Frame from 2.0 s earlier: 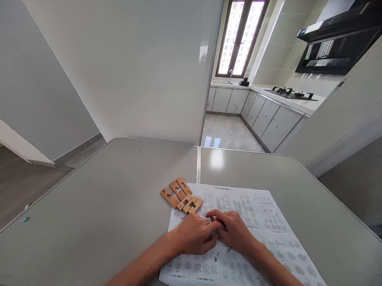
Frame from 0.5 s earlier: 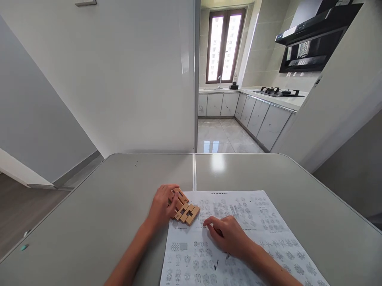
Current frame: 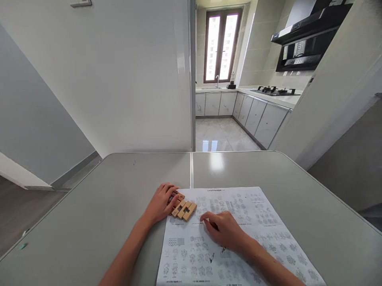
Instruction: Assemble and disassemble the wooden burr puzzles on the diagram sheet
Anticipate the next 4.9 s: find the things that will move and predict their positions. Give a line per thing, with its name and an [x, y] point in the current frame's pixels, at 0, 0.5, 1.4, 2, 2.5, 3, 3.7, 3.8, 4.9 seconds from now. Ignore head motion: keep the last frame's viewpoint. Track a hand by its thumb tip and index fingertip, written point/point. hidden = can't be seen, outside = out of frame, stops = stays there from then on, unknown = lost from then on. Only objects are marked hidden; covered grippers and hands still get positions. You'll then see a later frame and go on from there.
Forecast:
flat reddish-brown notched wooden slat: [180, 196] [175, 194] [174, 197] hidden hidden hidden hidden [171, 196] hidden
flat reddish-brown notched wooden slat: [175, 199] [173, 198] hidden hidden hidden hidden hidden hidden [194, 240]
left hand: [177, 195]/[181, 190] [174, 191]/[173, 190] [174, 190]/[171, 195] [173, 190]/[169, 197] [172, 189]/[166, 197] [169, 188]/[166, 196] [165, 188]/[165, 201] [166, 189]/[167, 204] [188, 197]/[187, 213]
right hand: [207, 221]/[202, 223] [206, 220]/[202, 223] [208, 221]/[202, 223] [208, 221]/[202, 224] [208, 222]/[202, 224] [207, 221]/[202, 224] [207, 221]/[202, 224] [207, 222]/[202, 225] [199, 231]/[202, 238]

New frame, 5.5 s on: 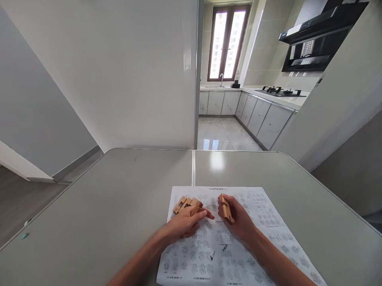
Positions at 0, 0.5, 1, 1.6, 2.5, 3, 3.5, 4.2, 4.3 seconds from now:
flat reddish-brown notched wooden slat: hidden hidden [206, 214] [209, 216] [192, 194] [197, 195] [197, 194] [198, 202] [198, 202]
flat reddish-brown notched wooden slat: [226, 208] [226, 208] [224, 208] [223, 210] [206, 198] [203, 201] [205, 203] [208, 201] [208, 201]
flat reddish-brown notched wooden slat: [224, 211] [224, 210] [222, 210] [221, 213] [200, 218] stops
pale notched wooden block: [180, 205] [171, 197] stops
pale notched wooden block: [186, 203] [176, 198] stops
pale notched wooden block: [193, 203] [184, 196] stops
left hand: [208, 211]/[213, 221] [193, 194]/[200, 201] [209, 224]/[212, 210] [210, 224]/[215, 213] [191, 194]/[198, 203] [198, 202]/[200, 186] [196, 197]/[203, 188] [206, 208]/[212, 199] [207, 210]/[213, 199]
right hand: [222, 195]/[223, 205] [222, 194]/[224, 205] [222, 194]/[222, 206] [221, 194]/[221, 207] [215, 199]/[214, 204] [212, 203]/[207, 203] [210, 205]/[205, 205] [206, 211]/[200, 212] [206, 212]/[200, 214]

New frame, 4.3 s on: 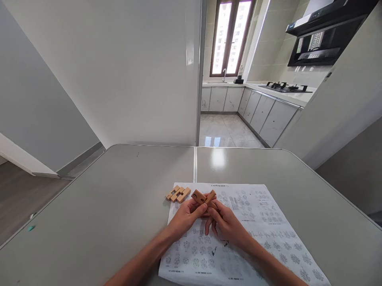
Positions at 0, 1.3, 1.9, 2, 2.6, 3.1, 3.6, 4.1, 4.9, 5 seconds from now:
flat reddish-brown notched wooden slat: [200, 198] [198, 196] [191, 191] [191, 191] [202, 195] [202, 200] [203, 201] stops
flat reddish-brown notched wooden slat: [210, 197] [209, 199] [193, 191] [193, 191] hidden hidden hidden hidden hidden hidden
flat reddish-brown notched wooden slat: [204, 214] [204, 214] [200, 213] [201, 213] [214, 192] [212, 197] stops
left hand: [208, 206]/[214, 195] [203, 199]/[212, 194] [188, 185]/[200, 184] [188, 185]/[200, 185] [197, 197]/[202, 185] [200, 204]/[207, 188] [198, 205]/[207, 192] stops
right hand: [208, 208]/[202, 210] [207, 209]/[203, 211] [205, 217]/[206, 211] [206, 216]/[206, 212] [220, 194]/[215, 196] [218, 200]/[210, 196] [219, 203]/[212, 199] [218, 203]/[212, 201] [220, 204]/[211, 194] [220, 204]/[210, 193]

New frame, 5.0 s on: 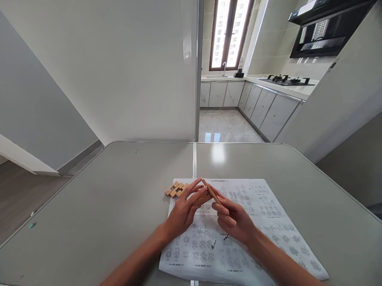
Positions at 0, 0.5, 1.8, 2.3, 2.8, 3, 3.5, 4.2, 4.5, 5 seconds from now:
flat reddish-brown notched wooden slat: hidden hidden [202, 201] [204, 205] [204, 206] [204, 206] [209, 210] [209, 212] stops
flat reddish-brown notched wooden slat: [212, 193] [209, 200] [209, 196] [211, 196] [210, 198] [211, 199] [214, 203] stops
left hand: [197, 203]/[206, 189] [198, 202]/[207, 186] [202, 202]/[208, 184] [200, 211]/[209, 190] [202, 214]/[208, 193] [203, 215]/[208, 192] [206, 217]/[211, 190] [212, 237]/[212, 191] [214, 239]/[213, 194] [214, 239]/[213, 194]
right hand: [218, 199]/[209, 188] [212, 205]/[203, 198] [213, 201]/[204, 196] [216, 200]/[205, 194] [216, 203]/[205, 189] [218, 203]/[207, 189] [221, 207]/[208, 195] stops

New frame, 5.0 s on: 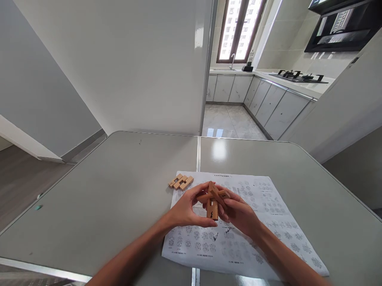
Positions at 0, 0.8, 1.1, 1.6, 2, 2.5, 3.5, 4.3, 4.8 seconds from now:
flat reddish-brown notched wooden slat: [209, 196] [208, 196] [209, 197] [238, 173] [259, 174] [263, 175] [267, 175] stops
flat reddish-brown notched wooden slat: [213, 205] [210, 201] [209, 201] [238, 172] [258, 172] [263, 172] [266, 175] stops
flat reddish-brown notched wooden slat: [217, 195] [210, 194] [209, 195] [238, 173] [258, 174] [263, 174] [266, 175] stops
pale notched wooden block: [175, 181] [175, 181] [175, 181] [175, 181] hidden hidden [208, 197] [197, 180] [201, 187]
pale notched wooden block: [181, 182] [181, 182] [181, 182] hidden hidden hidden [213, 203] stops
pale notched wooden block: [187, 183] [187, 183] [187, 183] [188, 183] [188, 182] [188, 182] [219, 203] [218, 189] [223, 190]
left hand: [219, 230]/[218, 187] [217, 223]/[212, 184] [214, 218]/[213, 186] [200, 184]/[201, 176] [193, 180]/[191, 172] [180, 171]/[183, 170] [206, 211]/[213, 187] [190, 170]/[202, 181] [201, 180]/[207, 189]
right hand: [224, 199]/[212, 187] [216, 198]/[211, 202] [216, 203]/[216, 215] [235, 178]/[234, 178] [251, 173]/[254, 173] [256, 172]/[256, 174] [216, 216]/[215, 192] [214, 201]/[216, 180] [227, 198]/[213, 180]

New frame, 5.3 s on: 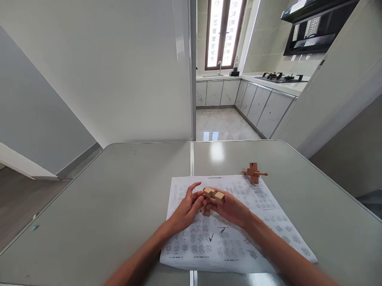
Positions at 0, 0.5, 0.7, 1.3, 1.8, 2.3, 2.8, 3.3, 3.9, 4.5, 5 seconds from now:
pale notched wooden block: [207, 195] [200, 192] [198, 183] [204, 187] [202, 190] [203, 191] [203, 190] [199, 191] stops
pale notched wooden block: [207, 210] [207, 210] [207, 210] [207, 210] [207, 210] [207, 210] [207, 210] [207, 210] [207, 210] [206, 206] [201, 193]
pale notched wooden block: [215, 195] [205, 198] [213, 196] [208, 189] [204, 191] [203, 193] [203, 193] [209, 189] [212, 184] [213, 181] [211, 183]
left hand: [203, 198]/[204, 184] [201, 195]/[203, 195] [195, 187]/[200, 190] [201, 191]/[204, 193] [204, 195]/[208, 194] [204, 197]/[207, 198] [204, 198]/[207, 200] [203, 195]/[205, 197] [197, 195]/[197, 192] [214, 219]/[213, 213] [204, 198]/[200, 181]
right hand: [224, 194]/[202, 193] [215, 190]/[203, 193] [217, 185]/[209, 180] [214, 190]/[211, 185] [208, 197]/[209, 195] [211, 198]/[209, 197] [211, 199]/[208, 199] [208, 198]/[209, 192] [218, 190]/[213, 186] [220, 186]/[216, 183] [215, 190]/[213, 184]

